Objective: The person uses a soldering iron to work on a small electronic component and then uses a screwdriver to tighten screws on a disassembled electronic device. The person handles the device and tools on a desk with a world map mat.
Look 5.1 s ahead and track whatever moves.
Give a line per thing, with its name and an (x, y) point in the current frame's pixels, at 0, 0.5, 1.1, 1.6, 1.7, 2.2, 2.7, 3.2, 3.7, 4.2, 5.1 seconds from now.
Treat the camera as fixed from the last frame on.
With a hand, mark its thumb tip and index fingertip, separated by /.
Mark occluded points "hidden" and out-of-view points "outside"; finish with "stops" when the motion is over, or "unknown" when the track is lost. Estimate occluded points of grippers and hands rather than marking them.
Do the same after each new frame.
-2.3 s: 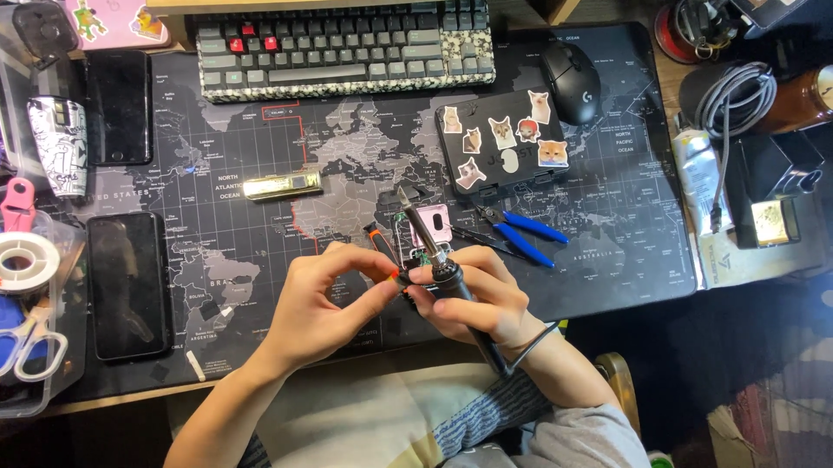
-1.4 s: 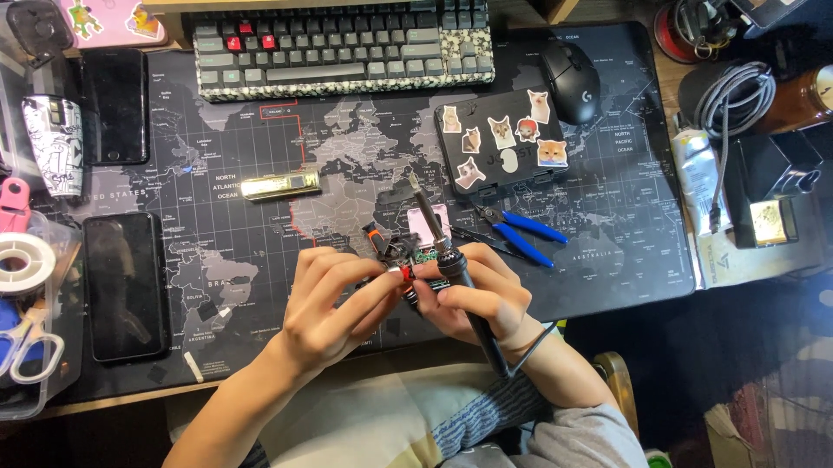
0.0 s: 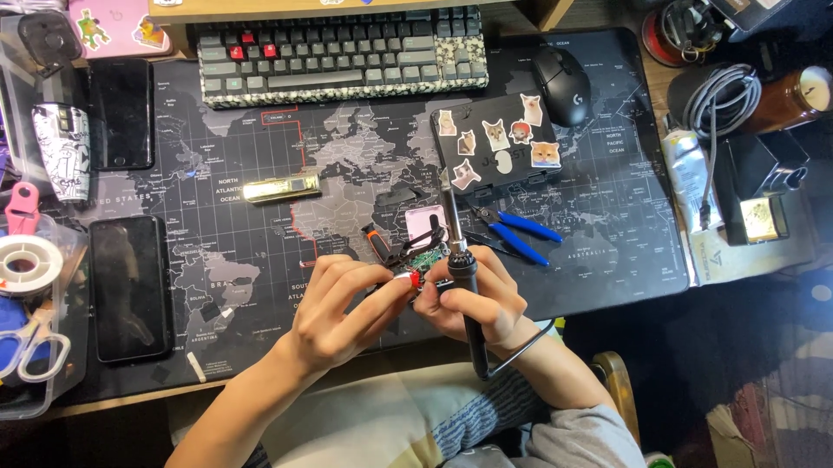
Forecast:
black soldering iron: (462, 269) (447, 277) (467, 271) (461, 275) (463, 276) (475, 265) (491, 291) (485, 304) (473, 302) (491, 302) (552, 257)
small white battery with red tape and wires: (409, 278) (400, 272) (409, 279) (403, 280) (403, 281) (404, 283) (391, 278) (378, 271) (376, 273) (368, 271) (340, 228)
small green circuit board on black frame: (419, 244) (401, 250) (414, 253) (411, 253) (407, 250) (405, 253) (379, 246) (368, 249) (370, 255) (398, 182) (398, 182)
left hand: (404, 283)/(409, 283) (389, 276)/(400, 278) (400, 281)/(407, 279) (403, 284)/(404, 271) (403, 284)/(404, 271) (407, 286)/(403, 274) (398, 279)/(386, 266) (381, 269)/(370, 259) (381, 272)/(370, 262) (376, 269)/(366, 259) (345, 234)/(344, 229)
right hand: (428, 281)/(440, 300) (412, 276)/(426, 305) (432, 278)/(449, 303) (425, 284)/(437, 304) (425, 283)/(438, 304) (436, 280)/(458, 299) (507, 334)/(497, 309) (520, 316)/(512, 310) (506, 312)/(498, 306) (537, 322)/(524, 307) (577, 274)/(575, 261)

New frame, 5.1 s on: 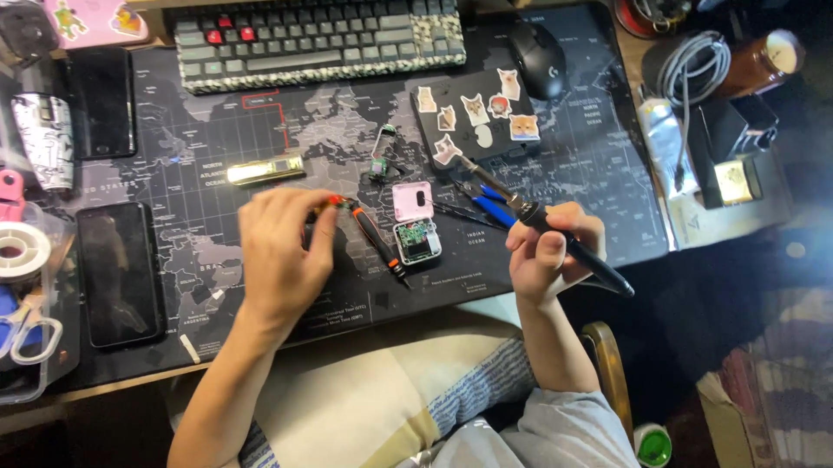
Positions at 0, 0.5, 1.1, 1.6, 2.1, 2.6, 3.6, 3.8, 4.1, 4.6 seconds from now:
black soldering iron: (531, 213) (804, 238) (826, 197) (779, 165) stops
small white battery with red tape and wires: (328, 203) (292, 205) (291, 196) (291, 199) stops
orange and black screwdriver: (376, 239) (376, 239) (376, 239) (376, 239) (384, 252) (386, 250) (467, 207) (457, 218) (449, 220) (445, 221)
left hand: (332, 206)/(331, 201) (301, 213)/(297, 205) (299, 208)/(298, 200) (290, 202)/(280, 185) (364, 246)/(377, 235) (349, 241)/(372, 246) (412, 269)/(396, 231) stops
right hand: (558, 233)/(557, 224) (813, 235)/(800, 238) (828, 174)/(822, 181) (750, 186)/(780, 173) (476, 244)/(470, 231) (391, 268)/(376, 230) (459, 220)/(519, 166) (445, 232)/(497, 188) (437, 234)/(476, 198) (428, 232)/(469, 198)

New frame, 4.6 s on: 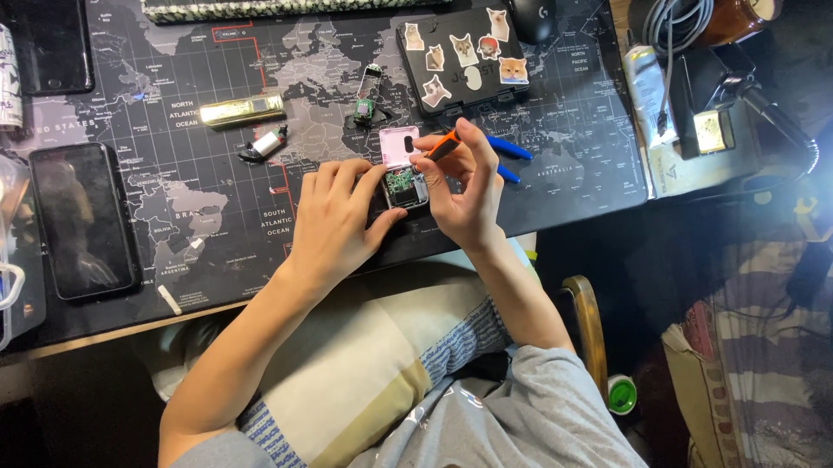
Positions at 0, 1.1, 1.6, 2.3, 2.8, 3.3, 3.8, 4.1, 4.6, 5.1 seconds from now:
orange and black screwdriver: (439, 148) (430, 161) (428, 160) (416, 152) (418, 158) (426, 153) (424, 153) (422, 158) (425, 158) (433, 155)
right hand: (421, 161)/(465, 119) (422, 167)/(442, 142) (424, 176)/(438, 145) (404, 143)/(406, 148) (412, 149)/(382, 125) (418, 156)/(391, 134) (435, 154)/(395, 129) (432, 151)/(392, 138) (429, 152)/(397, 136) (440, 149)/(406, 131)

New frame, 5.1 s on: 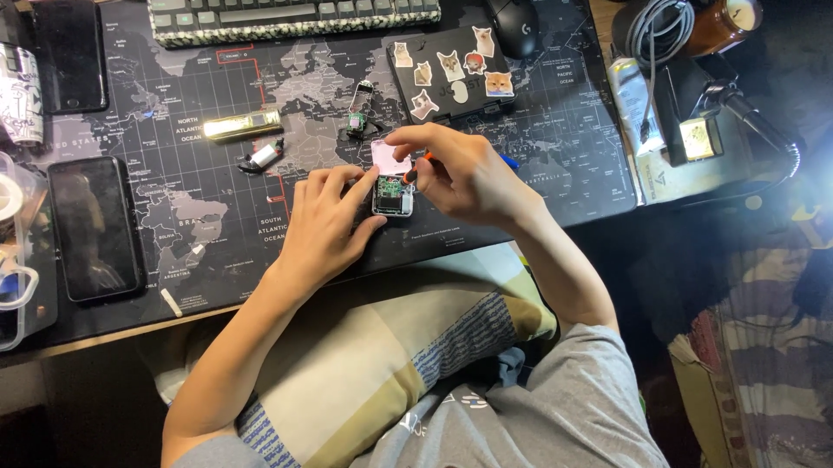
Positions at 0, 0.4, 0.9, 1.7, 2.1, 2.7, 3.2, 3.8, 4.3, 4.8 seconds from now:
small green circuit board on black frame: (359, 110) (359, 110) (359, 110) (359, 110) (359, 110) (354, 89) (349, 95) stops
orange and black screwdriver: (420, 162) (419, 162) (413, 167) (414, 162) (418, 162) (427, 163) (430, 167) (417, 164) (416, 156) (454, 144)
pink plastic cover: (391, 157) (391, 157) (391, 157) (391, 157) (391, 157) (374, 149) (334, 138) (331, 143) (323, 143) (314, 144)
left hand: (381, 218)/(375, 171) (380, 219)/(375, 171) (380, 218)/(375, 171) (381, 216)/(375, 170) (385, 218)/(374, 170) (361, 138)/(361, 130) (321, 120)/(317, 117) (349, 158)/(336, 136) (369, 170)/(366, 159) (400, 173)/(389, 175)
right hand: (424, 155)/(391, 139) (421, 157)/(389, 141) (414, 158)/(388, 147) (408, 160)/(382, 149) (412, 159)/(384, 145) (431, 159)/(396, 144) (431, 164)/(395, 143) (406, 160)/(376, 139) (422, 147)/(381, 129) (462, 137)/(432, 112)

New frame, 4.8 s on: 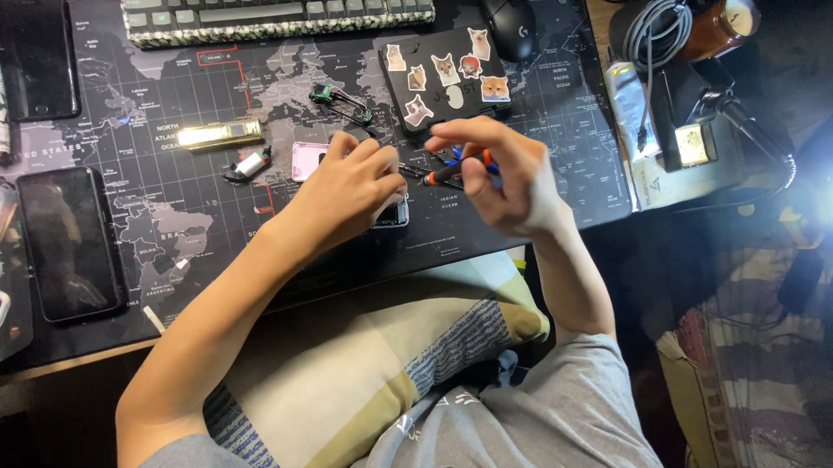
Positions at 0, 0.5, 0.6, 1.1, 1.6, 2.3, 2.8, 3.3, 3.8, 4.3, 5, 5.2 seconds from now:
orange and black screwdriver: (458, 166) (472, 167) (473, 165) (447, 165) (429, 166) (403, 169) (405, 170) (370, 179) (360, 183) (358, 180) (366, 184) (366, 188)
left hand: (398, 185)/(387, 188) (392, 184)/(384, 186) (397, 187)/(384, 187) (323, 158)/(304, 161) (336, 188)/(324, 172) (380, 246)/(361, 188) (381, 243)/(360, 188) (381, 241)/(352, 193) (380, 242)/(348, 194) (380, 241)/(342, 201) (379, 242)/(364, 187) (379, 238)/(363, 186)
right hand: (467, 159)/(435, 133) (486, 154)/(462, 126) (486, 154)/(464, 126) (464, 149)/(445, 125) (431, 153)/(414, 133) (400, 162)/(380, 143) (397, 163)/(380, 146) (360, 168)/(333, 169) (354, 171)/(320, 170) (359, 164)/(327, 169) (359, 164)/(339, 155) (369, 165)/(339, 167)

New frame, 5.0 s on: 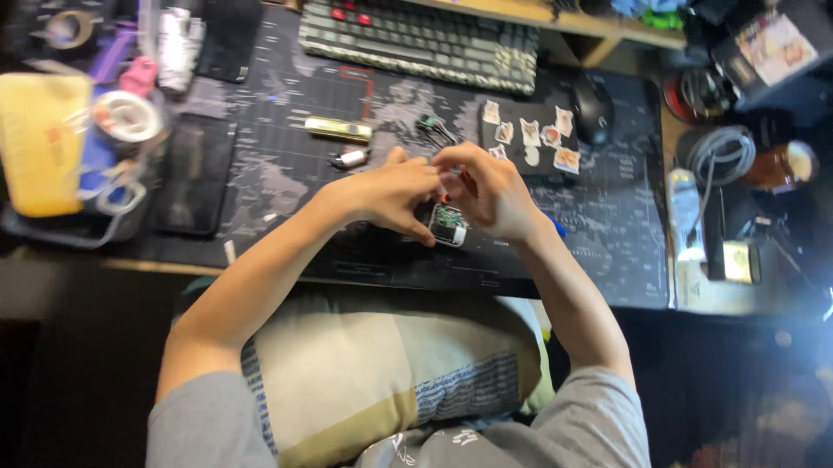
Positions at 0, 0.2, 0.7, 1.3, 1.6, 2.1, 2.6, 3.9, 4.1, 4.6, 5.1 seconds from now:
orange and black screwdriver: (448, 190) (448, 192) (458, 193) (466, 206) (467, 210) (468, 205) (466, 184) (462, 178) (461, 182) (449, 190) (439, 195)
left hand: (431, 251)/(432, 202) (431, 248)/(432, 201) (430, 241)/(435, 202) (430, 244)/(432, 199) (432, 242)/(432, 196) (434, 242)/(437, 195) (439, 247)/(442, 202) (434, 247)/(438, 203) (435, 246)/(437, 203) (434, 248)/(429, 212) (430, 229)/(421, 221)
right hand: (447, 172)/(435, 160) (456, 175)/(433, 169) (454, 173)/(438, 164) (468, 184)/(449, 182) (453, 184)/(449, 180) (476, 192)/(453, 182) (461, 171)/(449, 165) (463, 171)/(439, 159) (448, 168)/(438, 158) (447, 177)/(431, 172) (446, 190)/(423, 185)

